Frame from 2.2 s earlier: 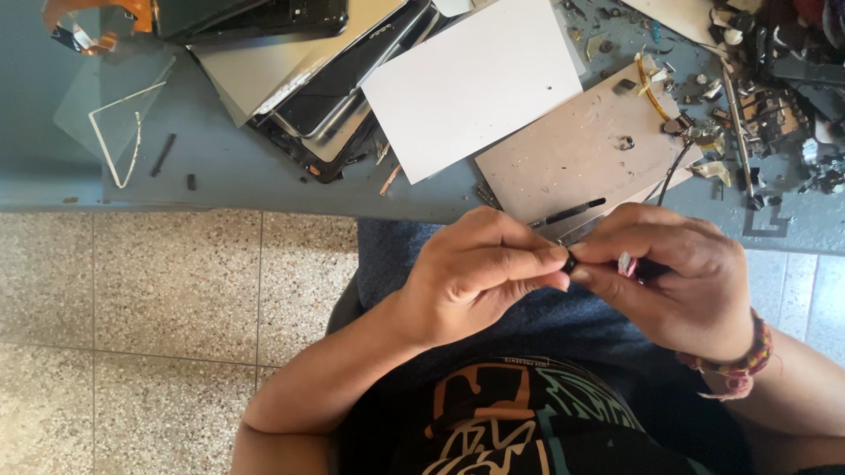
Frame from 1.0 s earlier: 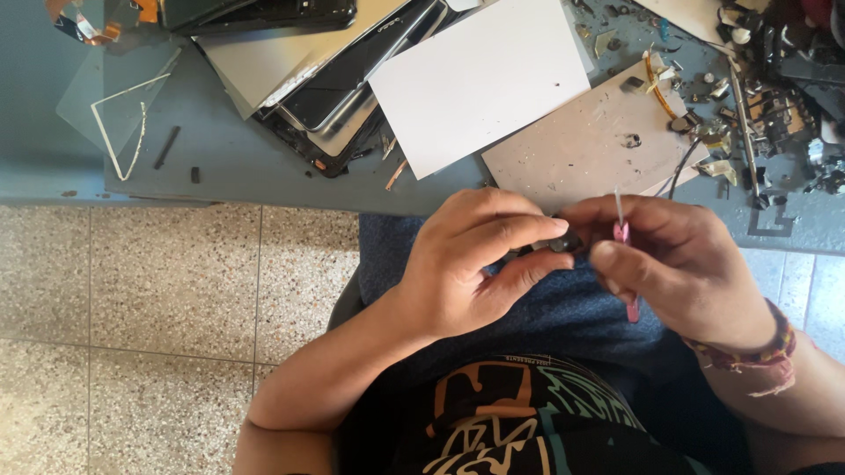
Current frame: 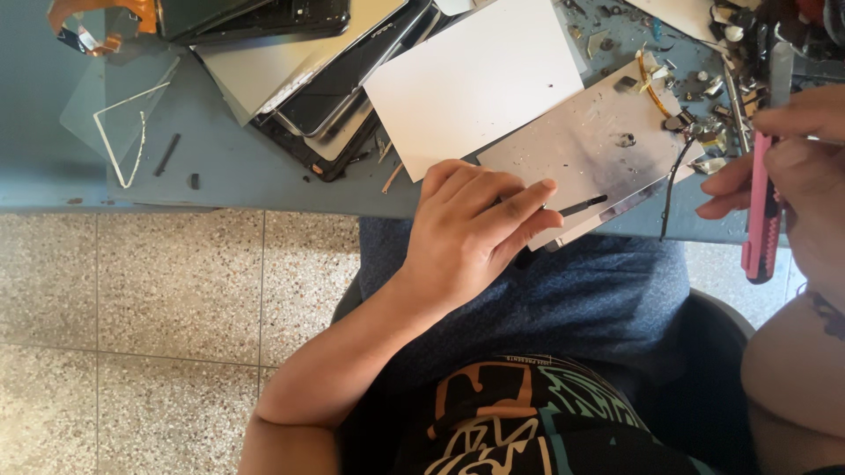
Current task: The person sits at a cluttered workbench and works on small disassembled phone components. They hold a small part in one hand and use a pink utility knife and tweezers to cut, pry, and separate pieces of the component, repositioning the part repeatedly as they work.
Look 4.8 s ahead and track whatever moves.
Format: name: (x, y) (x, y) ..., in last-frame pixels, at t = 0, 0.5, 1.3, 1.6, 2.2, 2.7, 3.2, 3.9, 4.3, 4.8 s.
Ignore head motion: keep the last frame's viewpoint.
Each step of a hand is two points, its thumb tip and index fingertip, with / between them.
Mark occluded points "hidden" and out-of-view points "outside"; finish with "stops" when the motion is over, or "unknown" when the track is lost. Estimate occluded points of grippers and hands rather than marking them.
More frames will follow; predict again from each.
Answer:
pink utility knife: (763, 191) (755, 199) (808, 199) (781, 185) (725, 226) (691, 271) (692, 272) (674, 295) (686, 277) (691, 269)
small black phone component: (541, 207) (536, 199) (535, 193) (537, 191) (539, 188) (538, 188) (545, 188) (539, 189) stops
left hand: (558, 225)/(549, 188) (555, 222)/(540, 179) (549, 217)/(536, 172) (549, 212)/(542, 166) (543, 202)/(539, 167) (543, 202)/(539, 159) (540, 198)/(540, 177) (534, 201)/(530, 183) stops
right hand: (797, 147)/(762, 128) (769, 160)/(750, 124) (827, 221)/(778, 196) (793, 224)/(741, 182) (636, 193)/(623, 189) (572, 225)/(582, 210) (580, 223)/(594, 212) (568, 237)/(590, 228) (567, 230)/(586, 223) (570, 232)/(591, 216)

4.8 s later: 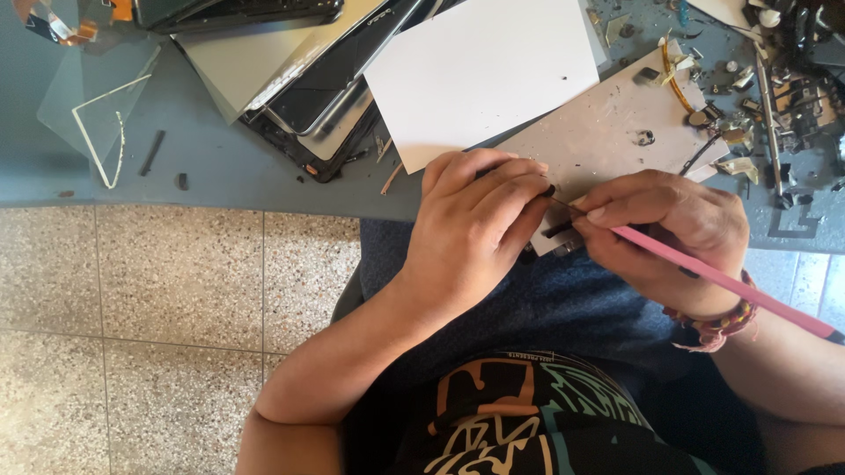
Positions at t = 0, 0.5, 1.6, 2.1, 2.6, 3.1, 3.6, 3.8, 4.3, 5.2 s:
pink utility knife: (706, 273) (695, 286) (675, 294) (676, 293) (684, 298) (693, 287) (735, 268) (735, 265) (751, 215) (692, 93)
left hand: (544, 203)/(540, 185) (543, 204)/(540, 187) (547, 201)/(540, 186) (542, 201)/(539, 185) (544, 201)/(540, 183) (555, 204)/(541, 186) (546, 202)/(561, 168) (549, 202)/(549, 160) (548, 198)/(547, 171) (546, 200)/(548, 172)
right hand: (578, 230)/(602, 216) (575, 229)/(598, 222) (571, 223)/(592, 221) (572, 212)/(595, 214) (581, 223)/(603, 224) (588, 222)/(609, 219) (625, 205)/(641, 205) (624, 201)/(641, 198) (764, 166)/(706, 199) (691, 116)/(713, 103)

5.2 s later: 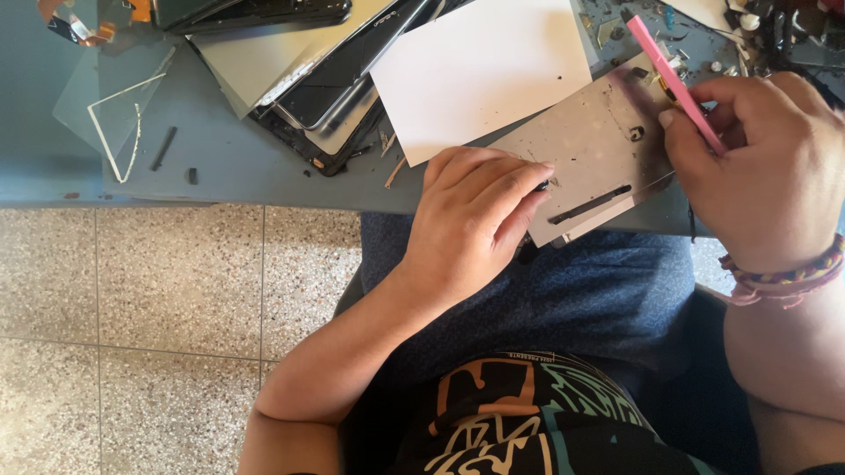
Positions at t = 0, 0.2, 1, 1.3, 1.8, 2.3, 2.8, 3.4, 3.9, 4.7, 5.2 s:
thin metal pry tool: (742, 59) (742, 59) (742, 59) (753, 119) (758, 91) (800, 121) (647, 240) (627, 222) (625, 223) (594, 238) (615, 227)
right hand: (680, 117)/(701, 104) (678, 121)/(700, 107) (769, 108)/(777, 104) (759, 123)/(779, 107) (756, 115)/(765, 112) (760, 139)/(778, 127) (610, 223)/(631, 220) (581, 215)/(616, 220) (574, 213)/(603, 223) (553, 215)/(579, 232) (563, 214)/(593, 223)

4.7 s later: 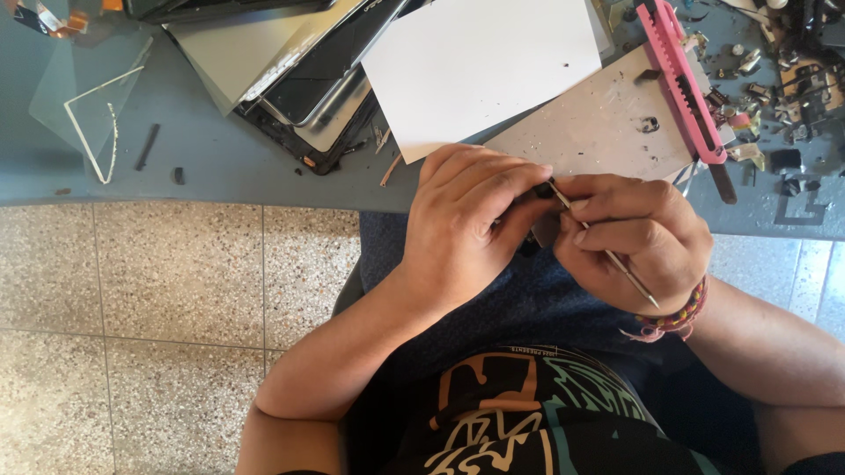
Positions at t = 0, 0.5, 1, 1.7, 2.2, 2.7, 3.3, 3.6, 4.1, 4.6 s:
small black phone component: (541, 190) (544, 193) (540, 196) (543, 207) (540, 207) (542, 202) (538, 204) (538, 202) (542, 196) (549, 202)
thin metal pry tool: (603, 245) (625, 235) (611, 245) (639, 242) (631, 252) (633, 246) (620, 252) (605, 260) (630, 254) (629, 225)
left hand: (550, 203)/(542, 174) (544, 203)/(541, 181) (548, 203)/(541, 189) (554, 233)/(541, 198) (553, 235)/(535, 201) (552, 225)/(540, 191) (554, 226)/(543, 196) (552, 218)/(541, 192) (552, 223)/(545, 183) (552, 228)/(562, 185)
right hand: (558, 209)/(585, 228) (569, 209)/(600, 218) (559, 217)/(590, 231) (573, 228)/(607, 230) (567, 233)/(606, 240) (577, 230)/(612, 235) (567, 226)/(604, 240) (557, 227)/(587, 247) (587, 216)/(615, 231) (578, 194)/(579, 178)

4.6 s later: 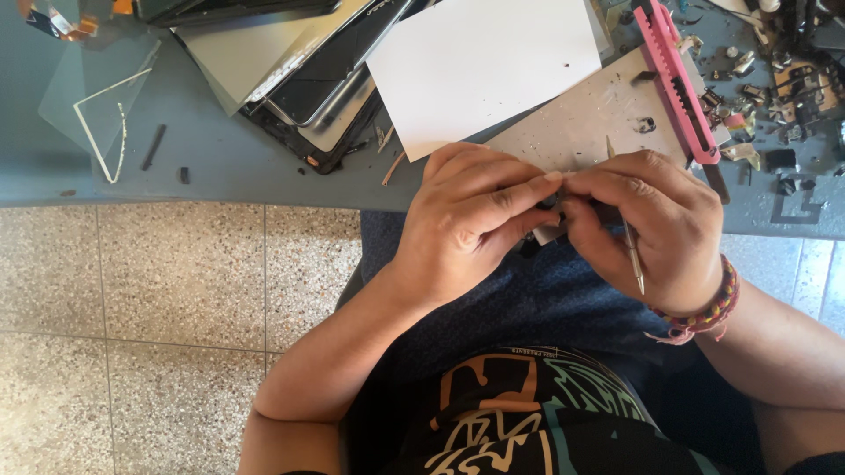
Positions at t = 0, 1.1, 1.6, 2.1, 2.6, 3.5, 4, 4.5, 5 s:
thin metal pry tool: (627, 224) (629, 225) (637, 219) (636, 215) (632, 218) (632, 218) (629, 217) (626, 214) (630, 208)
left hand: (551, 228)/(561, 185) (556, 234)/(559, 189) (556, 236)/(564, 183) (555, 238)/(565, 183) (559, 240)/(563, 188) (559, 242)/(561, 194) (565, 245)/(559, 209) (566, 245)/(561, 207) (563, 238)/(563, 192)
right hand: (577, 195)/(578, 179) (578, 200)/(584, 193) (585, 200)/(591, 194) (581, 202)/(587, 184) (580, 202)/(587, 192) (569, 202)/(581, 187) (574, 205)/(586, 194) (585, 205)/(593, 194) (572, 196)/(587, 172)

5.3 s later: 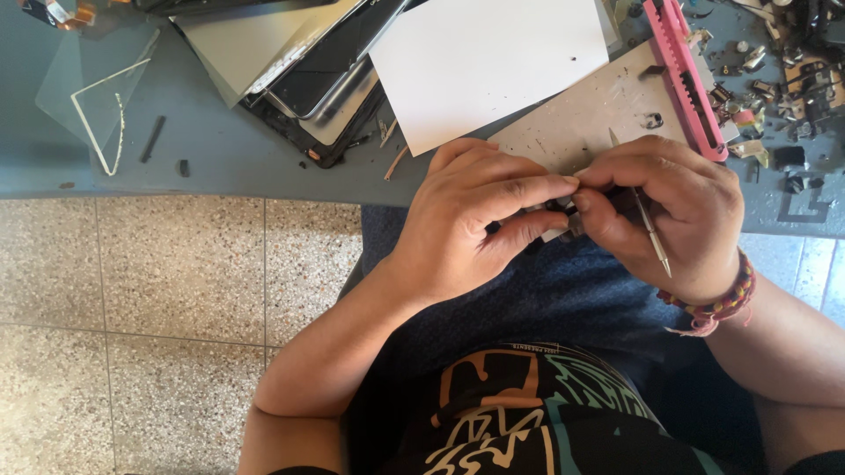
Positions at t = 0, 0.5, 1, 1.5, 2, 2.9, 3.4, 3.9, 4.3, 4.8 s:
small black phone component: (561, 205) (561, 207) (554, 206) (522, 211) (542, 200) (545, 190) (539, 170) (533, 164) (527, 159) (527, 159)
left hand: (561, 233)/(572, 188) (553, 221)/(577, 187) (555, 227)/(562, 196) (538, 223)/(534, 210) (562, 225)/(552, 194) (560, 218)/(557, 174) (544, 184)/(547, 152) (545, 182)/(549, 143) (556, 209)/(561, 181) (554, 206)/(557, 189)
right hand: (581, 191)/(596, 176) (571, 205)/(576, 173) (573, 214)/(588, 193) (569, 216)/(574, 200) (591, 189)/(589, 178) (595, 180)/(596, 167) (593, 171)/(599, 156) (588, 169)/(598, 155) (573, 194)/(586, 176) (601, 193)/(593, 181)

